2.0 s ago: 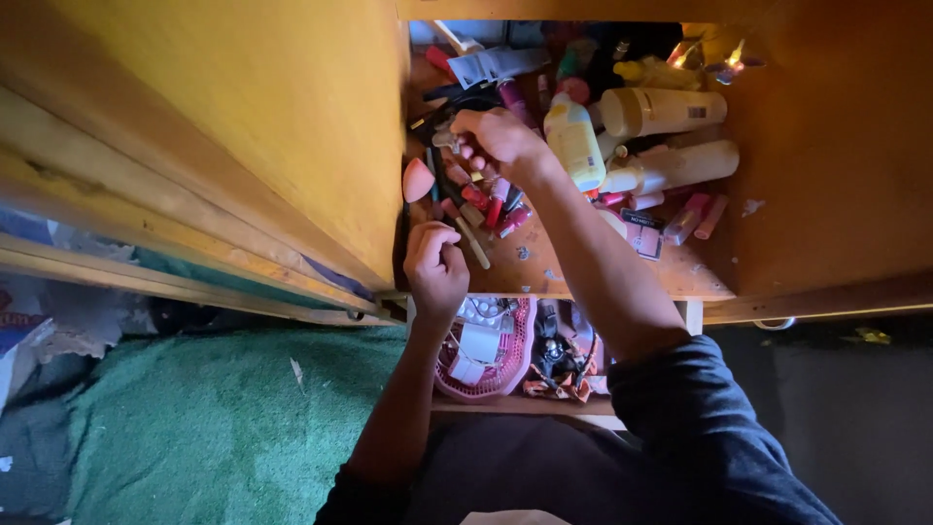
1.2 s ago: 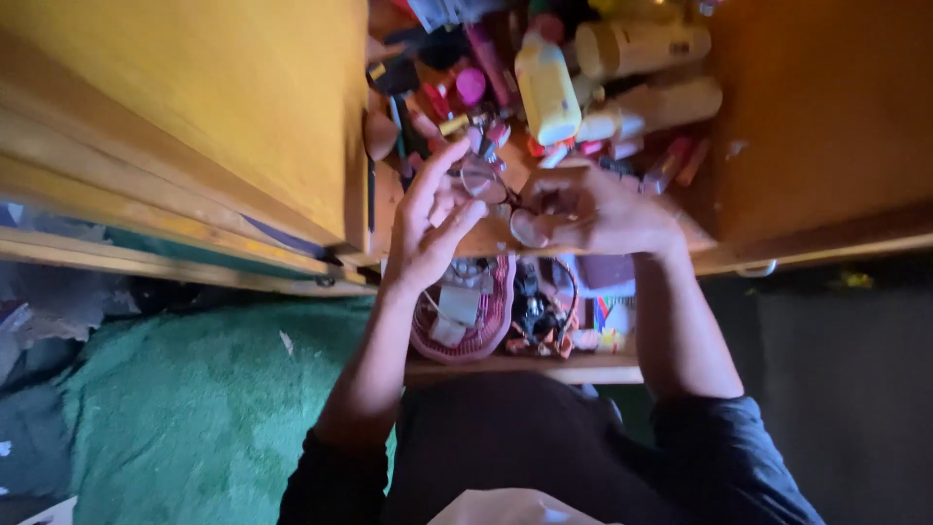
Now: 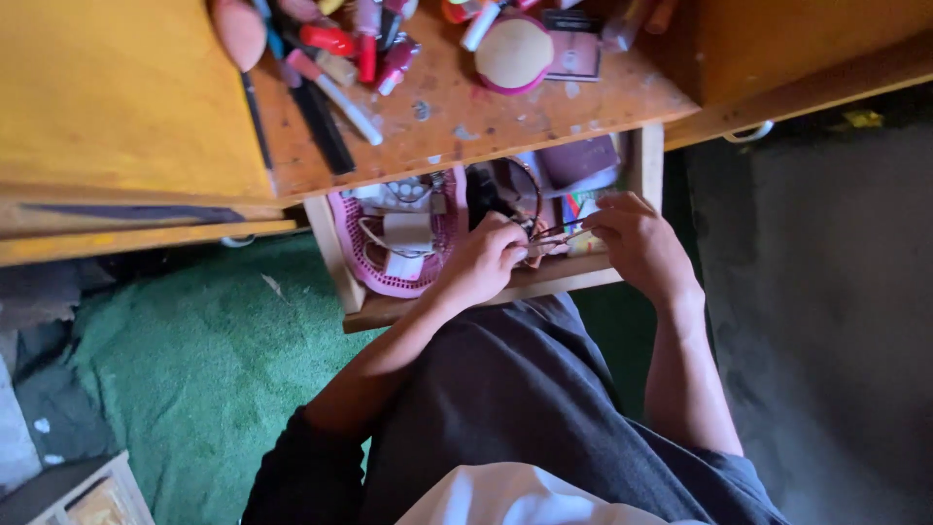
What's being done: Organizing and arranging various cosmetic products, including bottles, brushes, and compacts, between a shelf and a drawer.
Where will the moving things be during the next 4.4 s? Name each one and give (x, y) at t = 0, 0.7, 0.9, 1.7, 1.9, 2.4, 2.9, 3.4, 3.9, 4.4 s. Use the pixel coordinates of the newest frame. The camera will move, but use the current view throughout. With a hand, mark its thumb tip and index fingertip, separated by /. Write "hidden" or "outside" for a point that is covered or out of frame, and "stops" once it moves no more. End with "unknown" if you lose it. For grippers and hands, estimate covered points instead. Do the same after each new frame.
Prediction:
thin-framed clear eyeglasses: (558, 233) (579, 248) (577, 244) (556, 253) stops
bunch of headbands and hair accessories: (509, 198) (509, 198) (509, 198) (509, 198) (511, 229) (522, 216) (524, 203) (523, 187) (515, 184) (519, 173)
left hand: (525, 251)/(522, 249) (531, 251)/(539, 250) (533, 247)/(543, 246) (465, 223)/(470, 217) (419, 222)/(422, 220) (491, 248)/(499, 232) (497, 228)/(500, 220) (510, 169)/(517, 178) (488, 235)/(486, 171) (512, 210)/(508, 163)
right hand: (593, 231)/(587, 227) (609, 236)/(607, 234) (612, 230)/(604, 225) (533, 194)/(535, 182) (537, 186)/(543, 181) (568, 166)/(557, 158) (590, 158)/(577, 158) (543, 158)/(543, 154) (526, 151)/(527, 143) (515, 189)/(521, 178)

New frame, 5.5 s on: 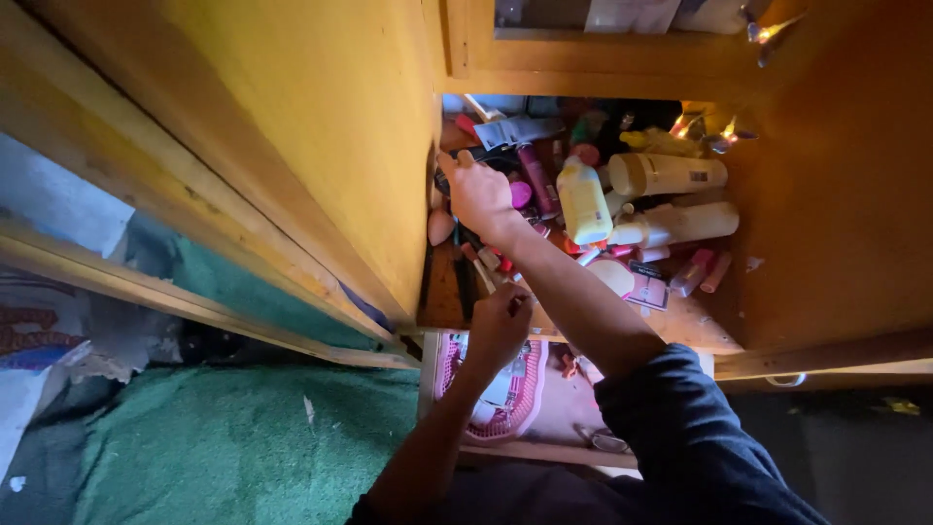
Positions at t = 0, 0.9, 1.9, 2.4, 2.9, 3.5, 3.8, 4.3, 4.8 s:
black sunglasses: (443, 175) (453, 165) (572, 299) (617, 349) (601, 348) (599, 395) (611, 403) (616, 412) (615, 413)
left hand: (531, 301)/(530, 300) (528, 299)/(530, 299) (520, 313)/(508, 265) (580, 325)/(584, 335) (573, 322)/(579, 322) (580, 389)/(580, 382) (586, 396)/(592, 398) (577, 408)/(585, 406) (578, 409)/(585, 409)
right hand: (459, 188)/(444, 164) (476, 165)/(461, 154) (597, 294)/(591, 293) (628, 370)/(650, 319) (631, 335)/(640, 320) (665, 385)/(654, 380) (659, 426)/(654, 427) (649, 435)/(648, 433) (650, 432)/(650, 431)

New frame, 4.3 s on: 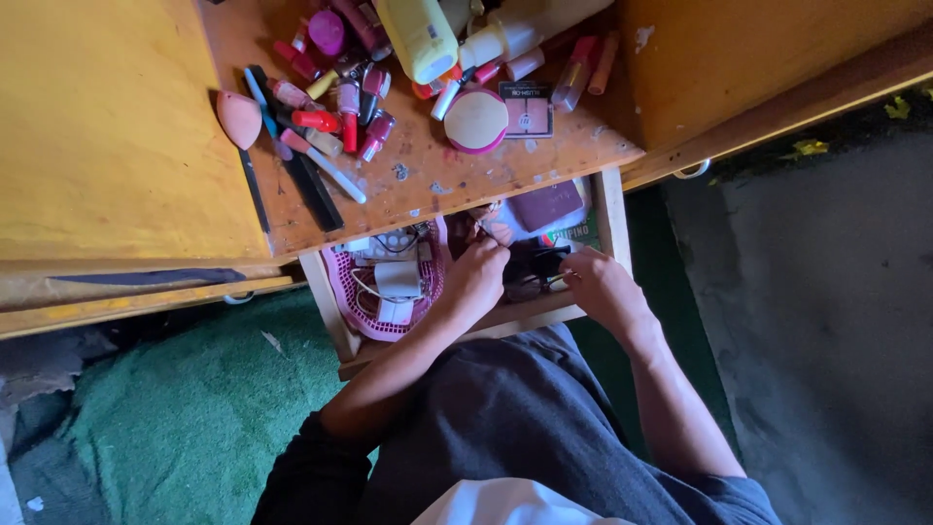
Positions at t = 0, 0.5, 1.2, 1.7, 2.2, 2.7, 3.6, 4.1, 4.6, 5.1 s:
black sunglasses: (531, 264) (530, 265) (474, 288) stops
pink teardrop makeup sponge: (239, 118) (239, 118) (239, 118) (239, 118) (239, 118) (239, 118) (239, 118) (221, 128) (411, 257) (426, 271)
left hand: (493, 272)/(501, 267) (495, 273)/(503, 270) (380, 244)/(387, 223) (320, 251)/(321, 237) (327, 248)/(312, 223) (336, 244)/(344, 238) (324, 271)/(339, 265) (298, 275)/(302, 262) (410, 315)/(419, 312) (393, 312)/(383, 293)
right hand: (565, 276)/(564, 275) (566, 274)/(566, 272) (460, 254)/(458, 244) (326, 211)/(331, 182) (323, 162)/(344, 150) (333, 162)/(357, 158) (236, 126)/(219, 116) (230, 150)/(200, 109) (408, 285)/(390, 240) (429, 291)/(413, 256)

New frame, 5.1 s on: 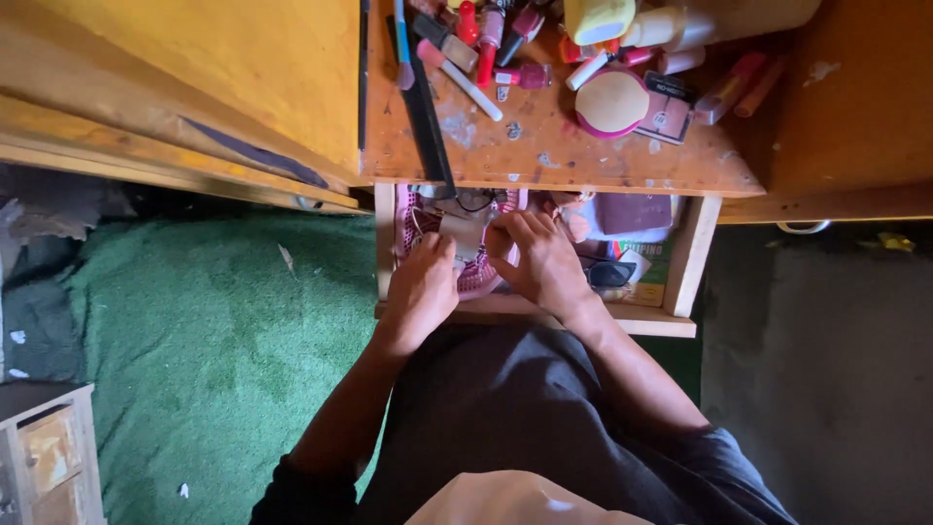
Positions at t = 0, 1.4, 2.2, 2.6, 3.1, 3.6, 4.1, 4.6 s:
thin-framed clear eyeglasses: (612, 292) (612, 292) (612, 292) (612, 292) (612, 292) (612, 292) (578, 277) (620, 267)
black sunglasses: (605, 271) (605, 271) (605, 271) (605, 271) (605, 271) (605, 271) (595, 260) (657, 245)
long black comb: (426, 131) (433, 140) (501, 122) (558, 119) (589, 260) (545, 253) (537, 236) (565, 224)
blue-handled makeup brush: (401, 41) (401, 41) (401, 41) (403, 79) stops
left hand: (455, 272)/(451, 249) (468, 227)/(454, 228) (401, 164)/(377, 129) (425, 127)/(406, 105) (527, 251)/(559, 219) (496, 241)/(509, 245) (475, 234)/(489, 228) (507, 240)/(520, 223)
right hand: (496, 263)/(494, 223) (455, 195)/(459, 169) (573, 203)/(568, 168) (613, 190)/(609, 151) (648, 267)/(633, 253) (599, 295)/(604, 255) (579, 290)/(598, 266) (612, 279)/(636, 274)

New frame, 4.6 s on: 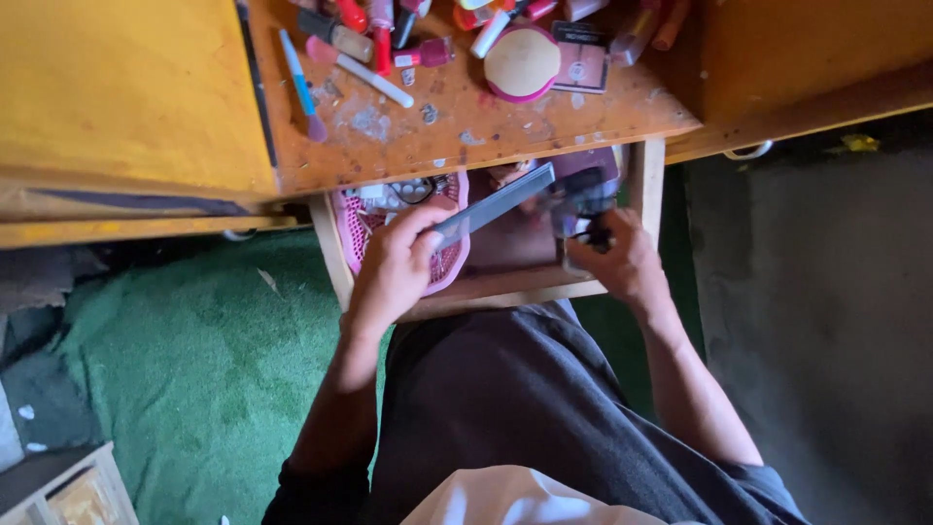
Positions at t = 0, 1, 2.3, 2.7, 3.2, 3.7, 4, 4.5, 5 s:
thin-framed clear eyeglasses: (569, 233) (610, 212) (592, 227) stops
black sunglasses: (590, 207) (635, 191) (625, 210) stops
long black comb: (493, 204) (547, 200) (500, 280) stops
white makeup brush with pink bristles: (362, 73) (362, 73) (362, 73) (362, 73) (356, 87) (394, 136) (361, 123) (395, 153) (421, 192)
left hand: (439, 233)/(448, 213) (480, 227)/(495, 211) (479, 236)/(482, 232) (363, 160)/(373, 150) (348, 150)/(352, 139) (389, 133)/(394, 116) (374, 135)/(351, 113) (359, 145)/(366, 141) (424, 202)/(425, 188)
right hand: (565, 246)/(590, 236) (605, 233)/(631, 209) (506, 206)/(509, 199) (387, 129)/(393, 116) (382, 113)/(392, 101) (389, 155)/(382, 138) (386, 151)/(379, 114) (405, 164)/(392, 153) (432, 170)/(448, 170)

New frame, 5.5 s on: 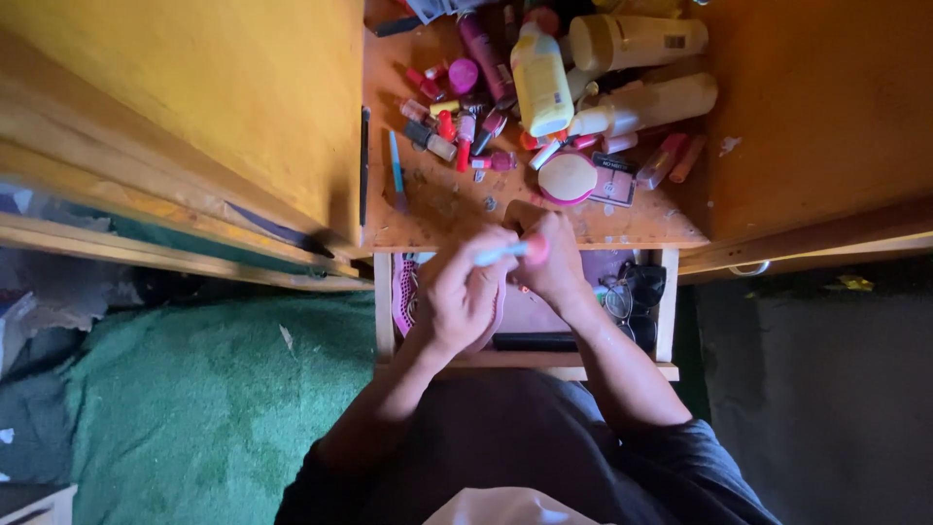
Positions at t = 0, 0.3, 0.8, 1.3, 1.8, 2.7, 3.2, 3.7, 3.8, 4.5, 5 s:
white makeup brush with pink bristles: (509, 252) (530, 314) (501, 247) (529, 268) (523, 267) (528, 328) stops
blue-handled makeup brush: (397, 169) (397, 169) (397, 169) (397, 169) (397, 169) (397, 169) (403, 164) (489, 215) (489, 186) (469, 243) (507, 255)
left hand: (500, 262)/(517, 259) (532, 297)/(543, 294) (504, 249)/(505, 243) (538, 260)/(526, 280) (521, 258)/(508, 249) (467, 224)/(465, 230) (410, 185)/(398, 174) (445, 241)/(453, 224) (417, 240)/(427, 224) (417, 204)/(408, 172) (454, 222)/(447, 181)
right hand: (495, 246)/(517, 248) (504, 241)/(520, 249) (490, 244)/(507, 263) (498, 252)/(508, 264) (547, 247)/(531, 271) (537, 329)/(541, 324) (534, 310)/(532, 307) (501, 207)/(498, 198) (492, 197)/(490, 181) (473, 193)/(473, 209) (508, 207)/(508, 224)

